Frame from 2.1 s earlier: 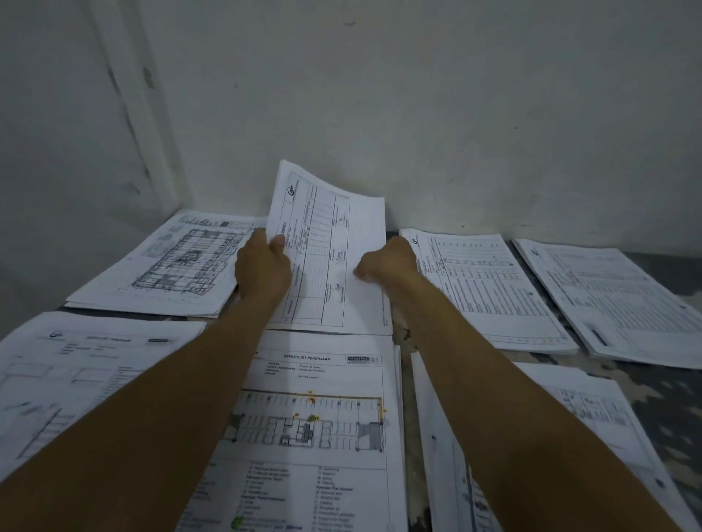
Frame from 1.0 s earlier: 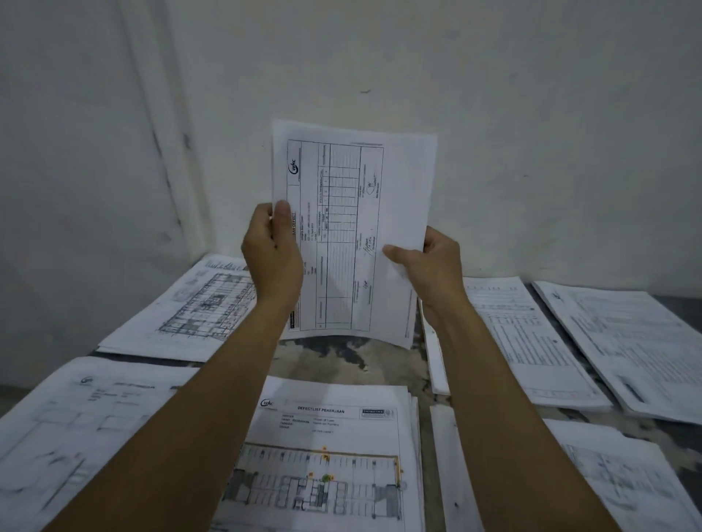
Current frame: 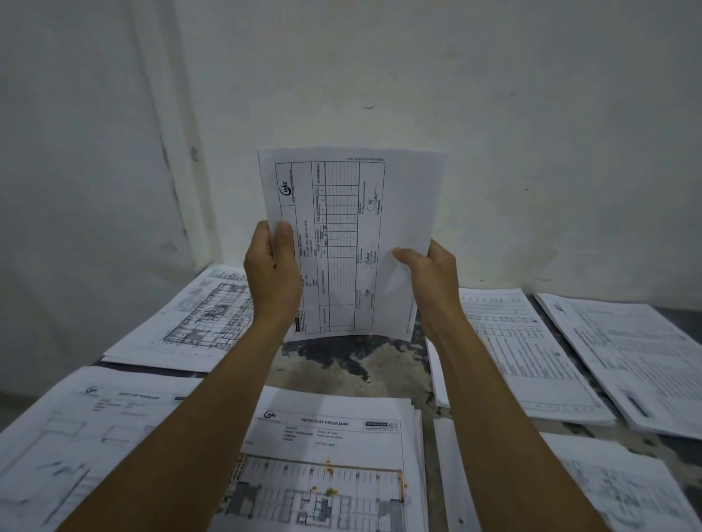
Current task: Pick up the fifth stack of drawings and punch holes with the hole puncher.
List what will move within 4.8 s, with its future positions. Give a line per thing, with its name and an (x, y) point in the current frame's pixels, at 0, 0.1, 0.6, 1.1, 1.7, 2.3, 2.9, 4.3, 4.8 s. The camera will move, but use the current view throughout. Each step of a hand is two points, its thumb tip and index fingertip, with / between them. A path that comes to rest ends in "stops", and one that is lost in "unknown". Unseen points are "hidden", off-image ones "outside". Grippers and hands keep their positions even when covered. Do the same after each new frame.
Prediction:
paper stack with table form on top: (351, 243) (351, 244) (350, 221) (380, 198) (595, 245) outside outside outside outside
left hand: (284, 220)/(289, 246) (287, 223)/(291, 247) (280, 202)/(281, 236) (299, 163)/(292, 210) (500, 156)/(497, 211) outside outside outside outside
right hand: (395, 247)/(400, 236) (396, 243)/(400, 236) (407, 217)/(408, 213) (443, 195)/(441, 189) (692, 212)/(692, 206) outside outside outside outside

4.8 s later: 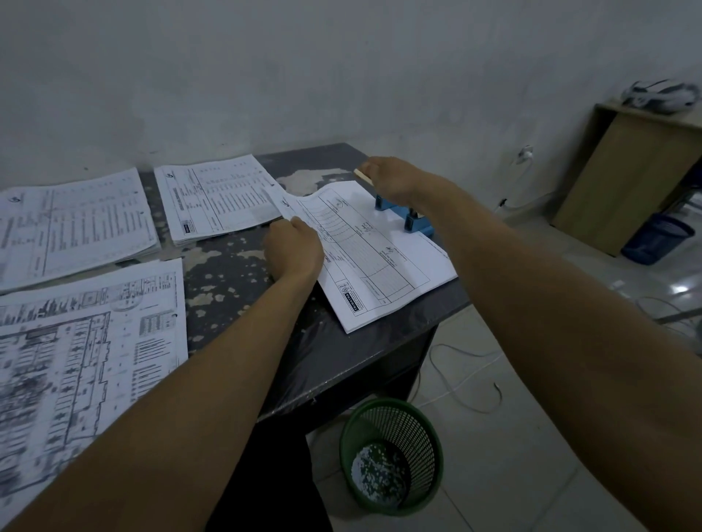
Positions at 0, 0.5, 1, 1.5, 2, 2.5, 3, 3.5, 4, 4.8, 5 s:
paper stack with table form on top: (362, 248) (356, 249) (353, 248) (349, 247) (357, 243) (312, 239) (183, 216) outside outside outside outside
blue hole puncher: (404, 213) (403, 220) (408, 210) (412, 212) (398, 212) (391, 220) (391, 220) (391, 220) (391, 220) hidden hidden
left hand: (288, 219)/(297, 239) (285, 223)/(297, 240) (285, 222)/(297, 241) (287, 216)/(290, 235) (284, 217)/(299, 241) (238, 208)/(256, 234) (62, 180)/(93, 217) outside outside outside outside
right hand: (373, 170)/(370, 182) (371, 177)/(364, 188) (365, 202)/(358, 192) (356, 205)/(356, 187) (359, 156)/(368, 181) (365, 167)/(361, 176) (270, 155)/(273, 179) (45, 202)/(55, 216) outside outside outside

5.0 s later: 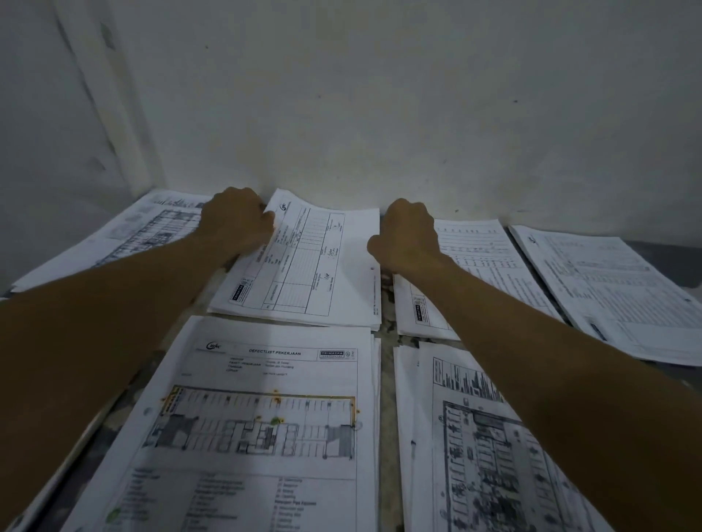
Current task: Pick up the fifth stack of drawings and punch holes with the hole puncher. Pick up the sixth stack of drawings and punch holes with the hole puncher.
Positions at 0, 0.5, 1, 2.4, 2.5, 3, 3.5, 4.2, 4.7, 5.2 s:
paper stack with table form on top: (313, 260) (281, 238) stops
paper stack with sketch and checklist on top: outside outside outside outside outside outside outside hidden (636, 339) outside
left hand: (268, 210)/(250, 223) (224, 212)/(198, 234) (6, 325)/outside outside outside outside outside unknown
right hand: (382, 244)/(391, 236) (324, 257)/(329, 262) (196, 350)/(218, 363) outside/(108, 333) outside/(44, 364) outside outside (32, 140)/(75, 99) outside outside

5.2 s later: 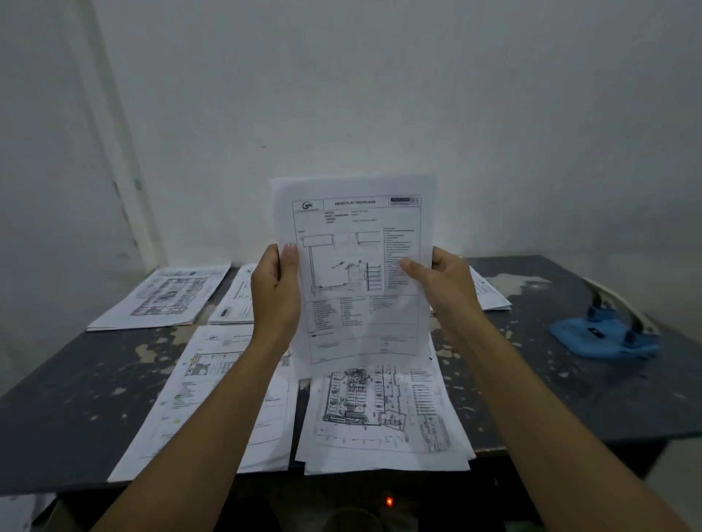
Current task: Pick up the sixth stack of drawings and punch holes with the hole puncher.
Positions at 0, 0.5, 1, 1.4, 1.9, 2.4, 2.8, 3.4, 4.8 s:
paper stack with sketch and checklist on top: (358, 274) (370, 294) (397, 277) (457, 284) (515, 315) (557, 343) (570, 345) (568, 349) (567, 351)
blue hole puncher: (605, 327) (605, 327) (605, 327) (605, 327) (605, 327) (630, 324) (629, 318) (627, 318) hidden
left hand: (290, 244)/(295, 273) (308, 261)/(317, 282) (335, 234)/(337, 257) (399, 233)/(399, 254) (460, 265)/(465, 275) (492, 291)/(491, 300) (504, 296)/(498, 303) (497, 305)/(506, 316) (500, 303)/(505, 317)
right hand: (402, 258)/(402, 249) (416, 279)/(411, 271) (444, 254)/(439, 251) (518, 236)/(514, 242) (594, 261)/(583, 267) (585, 274)/(596, 294) (585, 277)/(591, 285) (583, 280)/(578, 287) (575, 292)/(573, 300)

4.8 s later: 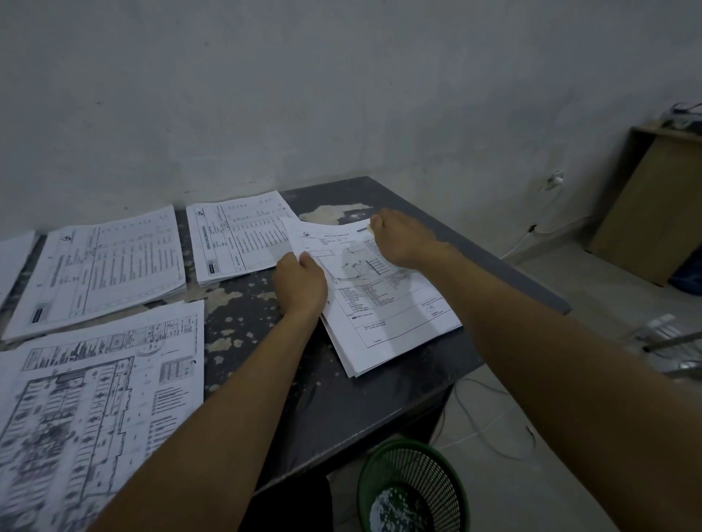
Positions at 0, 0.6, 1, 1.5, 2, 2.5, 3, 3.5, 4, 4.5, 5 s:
paper stack with sketch and checklist on top: (375, 294) (367, 297) (370, 295) (380, 289) (378, 285) (287, 276) outside hidden hidden hidden hidden
blue hole puncher: hidden (433, 251) (439, 248) (421, 254) (420, 254) (376, 275) (376, 275) hidden hidden hidden hidden
left hand: (298, 252)/(309, 268) (298, 252)/(308, 266) (299, 250)/(310, 264) (300, 250)/(310, 269) (302, 244)/(311, 261) (213, 227)/(223, 253) outside unknown
right hand: (378, 222)/(379, 231) (366, 250)/(373, 233) (374, 238)/(373, 230) (365, 212)/(373, 217) (371, 207)/(372, 223) (348, 200)/(347, 198) (119, 179)/(119, 180) outside outside outside outside

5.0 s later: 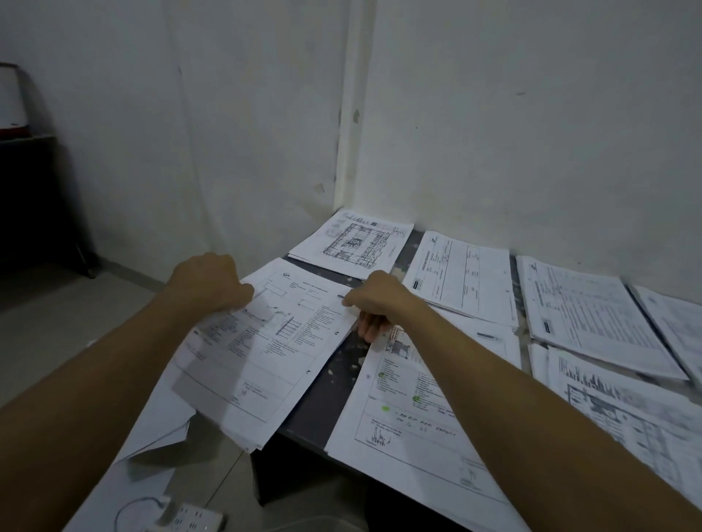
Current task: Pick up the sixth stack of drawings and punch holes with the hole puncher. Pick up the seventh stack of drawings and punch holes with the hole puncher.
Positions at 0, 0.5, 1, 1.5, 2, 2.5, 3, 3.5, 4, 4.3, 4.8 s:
paper stack with sketch and checklist on top: (267, 346) (299, 319) stops
paper stack with floor plan on top: (355, 243) (355, 243) (359, 241) (355, 239) (358, 239) (360, 204) (372, 160) (474, 150) outside outside outside
left hand: (245, 286)/(222, 284) (325, 237)/(308, 236) (338, 255)/(317, 234) (339, 254)/(315, 234) (341, 254)/(314, 235) (326, 188)/(318, 190) (327, 147)/(327, 149) (394, 122)/(392, 154) (669, 166)/(652, 218) outside outside
right hand: (351, 304)/(361, 319) (376, 259)/(383, 256) (370, 259)/(376, 253) (378, 243)/(384, 247) (377, 251)/(383, 245) (386, 231)/(389, 214) (396, 192)/(402, 177) (503, 181)/(507, 165) outside outside outside

